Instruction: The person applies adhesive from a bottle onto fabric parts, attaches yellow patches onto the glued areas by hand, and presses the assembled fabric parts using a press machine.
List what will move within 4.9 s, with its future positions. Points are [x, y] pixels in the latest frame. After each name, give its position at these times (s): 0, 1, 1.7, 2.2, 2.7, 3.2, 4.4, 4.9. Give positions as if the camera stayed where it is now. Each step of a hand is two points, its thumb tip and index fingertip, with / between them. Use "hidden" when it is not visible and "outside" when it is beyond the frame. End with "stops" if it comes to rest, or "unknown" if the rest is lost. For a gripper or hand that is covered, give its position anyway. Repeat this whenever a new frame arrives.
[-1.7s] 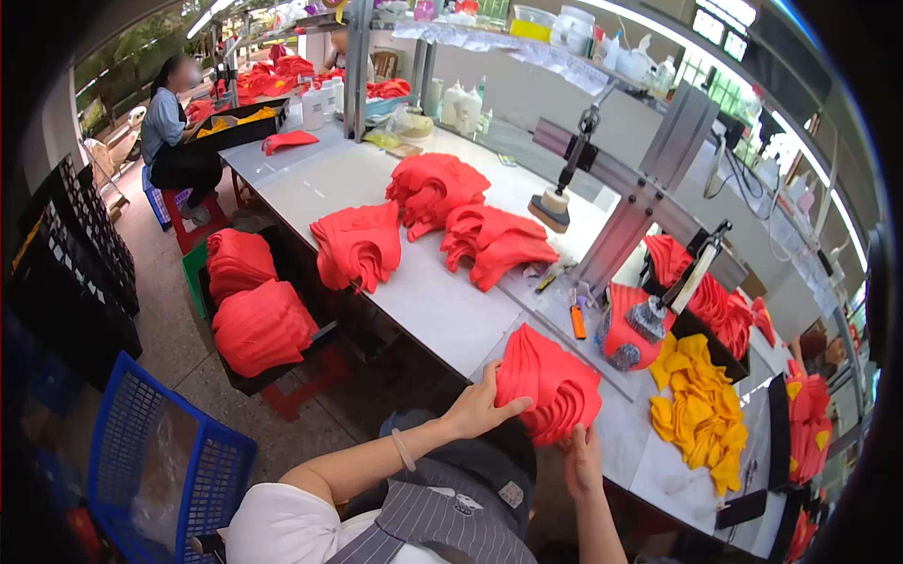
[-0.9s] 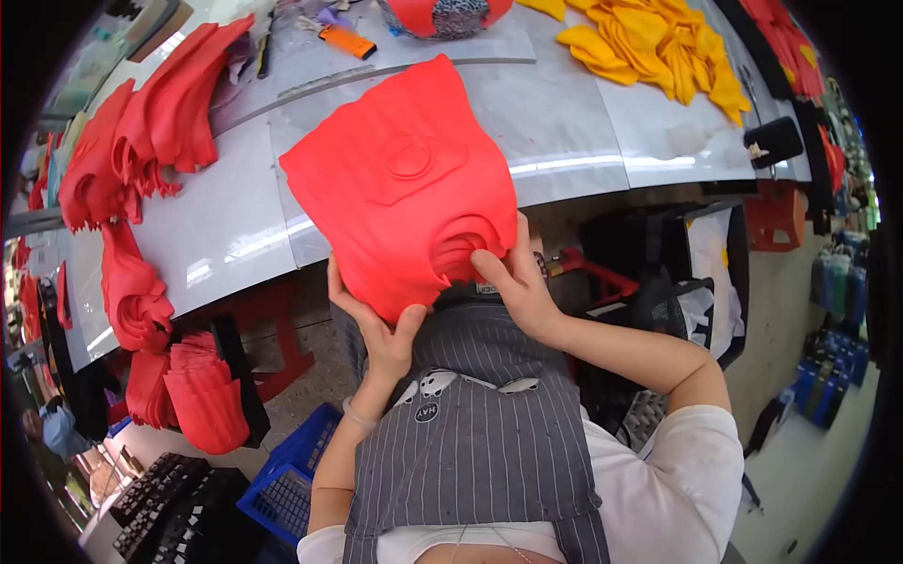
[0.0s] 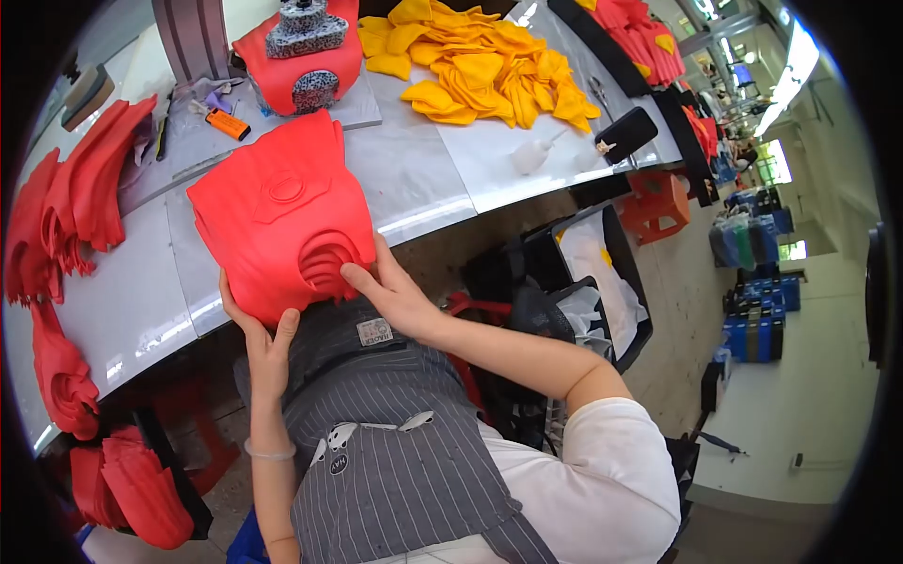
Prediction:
stack of red fabric parts: [282, 211] [290, 213] [277, 218] [273, 223] [278, 219] [287, 215] [218, 182] [218, 182]
translucent glue bottle: [531, 157] [501, 140] [399, 136] [360, 168] [413, 143] [544, 148] [534, 153] [534, 153]
yellow patch: hidden hidden hidden hidden hidden hidden [425, 84] [297, 258]
left hand: [292, 307]/[225, 270] [322, 283]/[235, 236] [292, 262]/[222, 234] [296, 276]/[221, 244] [298, 276]/[222, 243] [285, 270]/[252, 244] [267, 313]/[266, 270] [273, 320]/[271, 281]
right hand: [346, 266]/[351, 232] [500, 143]/[498, 135] [391, 140]/[390, 127] [339, 186]/[360, 160] [396, 150]/[399, 146] [530, 151]/[549, 138] [432, 86]/[427, 62] [321, 257]/[309, 219]

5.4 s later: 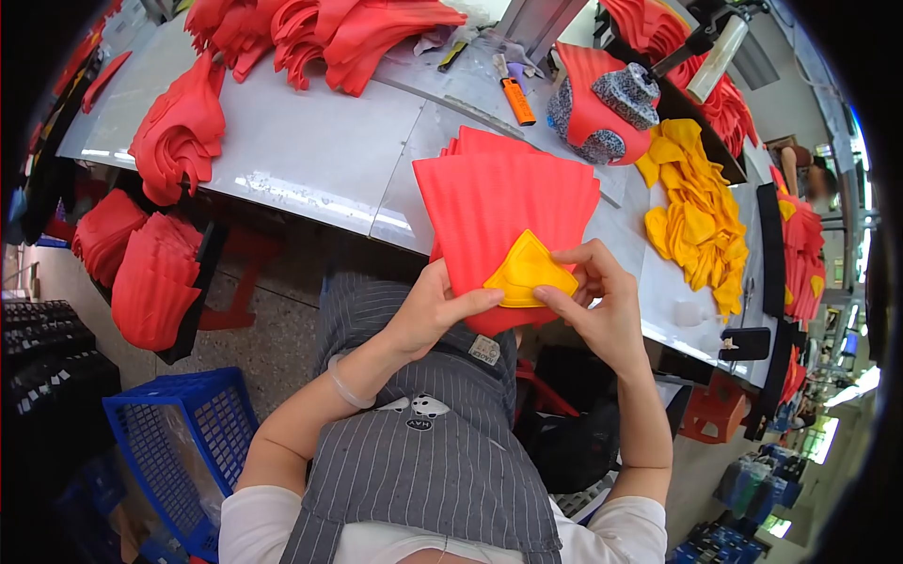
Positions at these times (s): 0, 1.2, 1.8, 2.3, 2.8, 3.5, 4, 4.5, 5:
red fabric part: [505, 233] [564, 248] [544, 223] [509, 270] [438, 185] [550, 131] [507, 119] [638, 127] [635, 113]
red fabric part with yellow patch: [604, 110] [604, 110] [604, 110] [604, 110] [604, 110] [720, 164] hidden hidden hidden
yellow patch: [529, 274] [558, 306] [531, 283] [503, 313] [412, 234] [538, 136] [495, 141] [642, 140] [640, 108]
press lever with white handle: [717, 58] [717, 58] [717, 58] [770, 56] hidden hidden hidden hidden hidden
left hand: [494, 293]/[502, 261] [524, 308]/[517, 266] [488, 280]/[482, 224] [476, 309]/[472, 264] [362, 229]/[392, 190] [491, 118]/[500, 113] [466, 127]/[458, 102] [619, 123]/[601, 103] [626, 93]/[610, 69]
right hand: [543, 290]/[559, 264] [573, 315]/[596, 257] [551, 295]/[585, 234] unknown

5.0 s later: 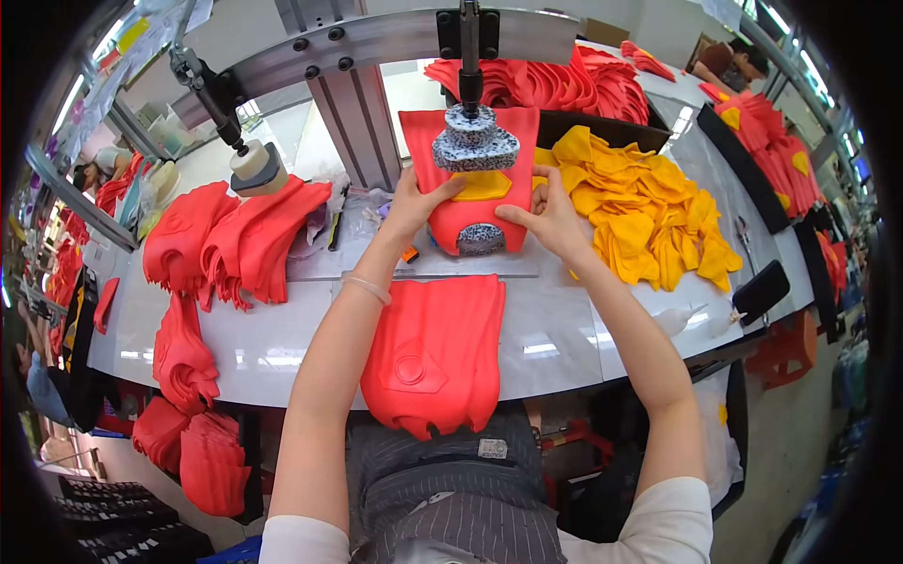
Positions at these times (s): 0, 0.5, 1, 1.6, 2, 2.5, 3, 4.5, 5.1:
red fabric part: [473, 197] [466, 204] [459, 224] stops
press lever with white handle: hidden hidden outside [467, 78] [464, 75] [462, 77] [459, 78] [463, 93] [463, 93]
left hand: [461, 181]/[446, 161] [465, 184]/[449, 160] [391, 137]/[409, 144] [349, 268]/[352, 255] [348, 330]/[337, 312] [344, 332]/[333, 314] [316, 305]/[272, 271] [372, 416]/[371, 400] [374, 426]/[385, 423]
right hand: [500, 212]/[526, 175] [581, 76]/[591, 71] outside [434, 134]/[447, 136] [423, 137]/[448, 139] [423, 136]/[441, 138] [422, 134]/[440, 136] [409, 427]/[403, 391] [414, 416]/[405, 385]

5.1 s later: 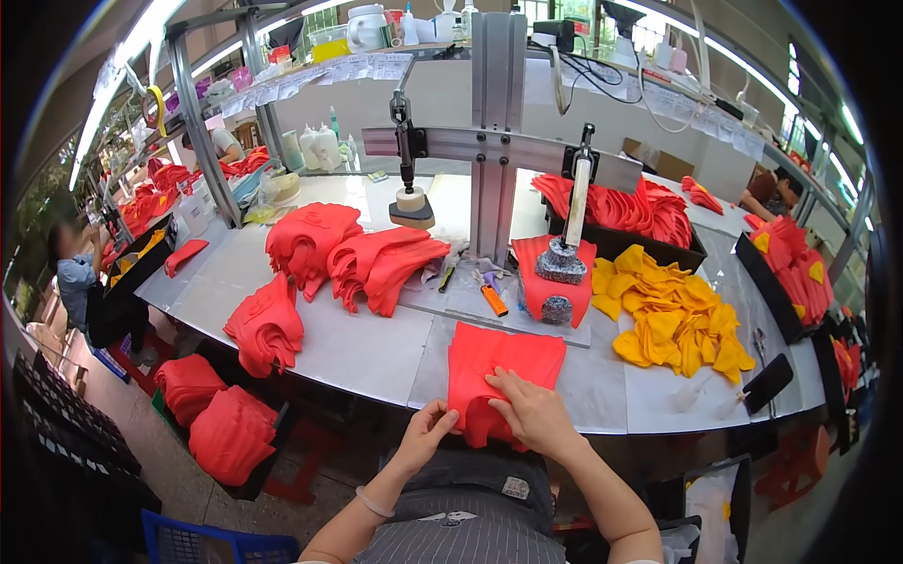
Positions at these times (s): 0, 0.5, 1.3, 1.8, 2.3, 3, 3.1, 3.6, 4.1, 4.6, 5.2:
left hand: [454, 411]/[460, 415] [475, 378]/[494, 373] [496, 408]/[498, 396] [496, 410]/[495, 395] [497, 412]/[494, 395] [496, 412]/[494, 396] [495, 410]/[493, 397] [482, 400]/[489, 397] [490, 404]/[491, 395] stops
right hand: [496, 400]/[496, 376] [501, 420]/[502, 389] [642, 425]/[645, 424] [654, 417]/[654, 421] stops

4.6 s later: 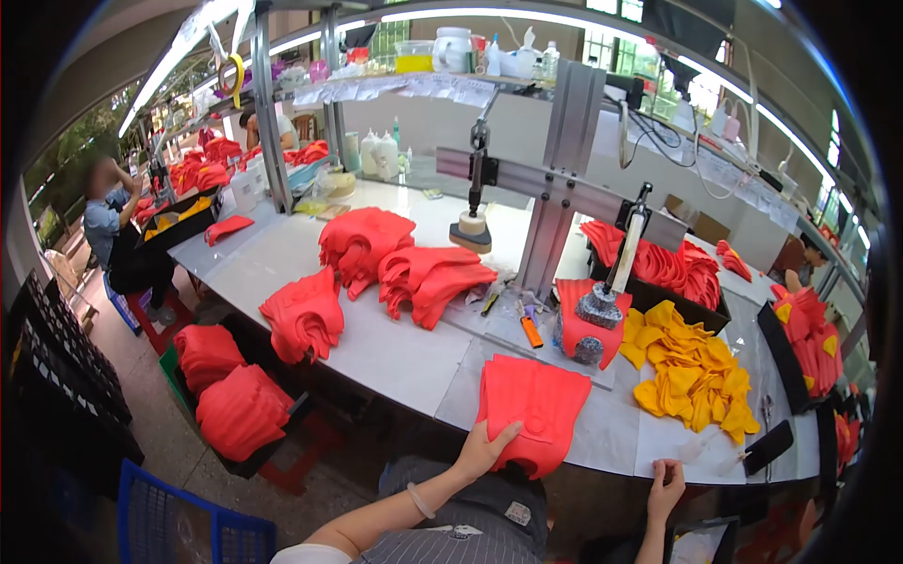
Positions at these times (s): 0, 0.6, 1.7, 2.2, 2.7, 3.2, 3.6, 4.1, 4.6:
translucent glue bottle: [691, 450] [691, 450] [691, 450] [657, 431] [608, 432] [585, 428] [586, 432] [610, 441] [589, 443]
left hand: [518, 426]/[518, 420] [516, 427]/[518, 422] [507, 428]/[509, 430] [512, 429]/[519, 419] [522, 449]/[523, 430] stops
right hand: [663, 463]/[662, 468] [663, 462]/[663, 466] [684, 449]/[700, 445] [670, 423]/[655, 426] [621, 432]/[607, 432] [571, 433]/[580, 426] [572, 435]/[582, 428] [600, 440]/[604, 436] [576, 446]/[586, 437]

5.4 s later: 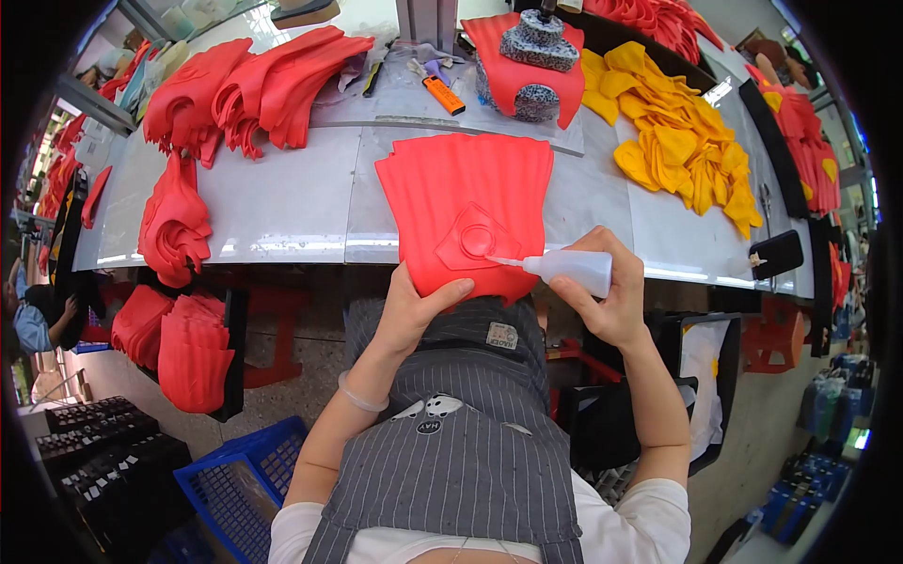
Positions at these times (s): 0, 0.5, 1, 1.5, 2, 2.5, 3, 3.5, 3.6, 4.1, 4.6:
translucent glue bottle: [574, 271] [559, 267] [544, 248] [574, 245] [629, 233] [706, 237] stops
yellow patch: hidden hidden hidden hidden hidden hidden [632, 157] [610, 156] [615, 158] [574, 214] [581, 200]
left hand: [470, 279]/[464, 252] [469, 281]/[463, 252] [470, 284]/[463, 250] [470, 282]/[461, 250] [468, 282]/[459, 250] [469, 284]/[459, 243] [470, 285]/[459, 243] [466, 283]/[459, 247] [466, 283]/[459, 248] [447, 265]/[456, 230] [446, 272]/[455, 233]
right hand: [551, 278]/[567, 259] [531, 280]/[552, 254] [517, 267]/[551, 233] [549, 260]/[575, 234] [617, 241]/[627, 221] [696, 237]/[721, 233] [622, 167]/[642, 147] [628, 179]/[639, 159] [632, 184]/[637, 165] [563, 257]/[581, 161] [606, 201]/[606, 173]

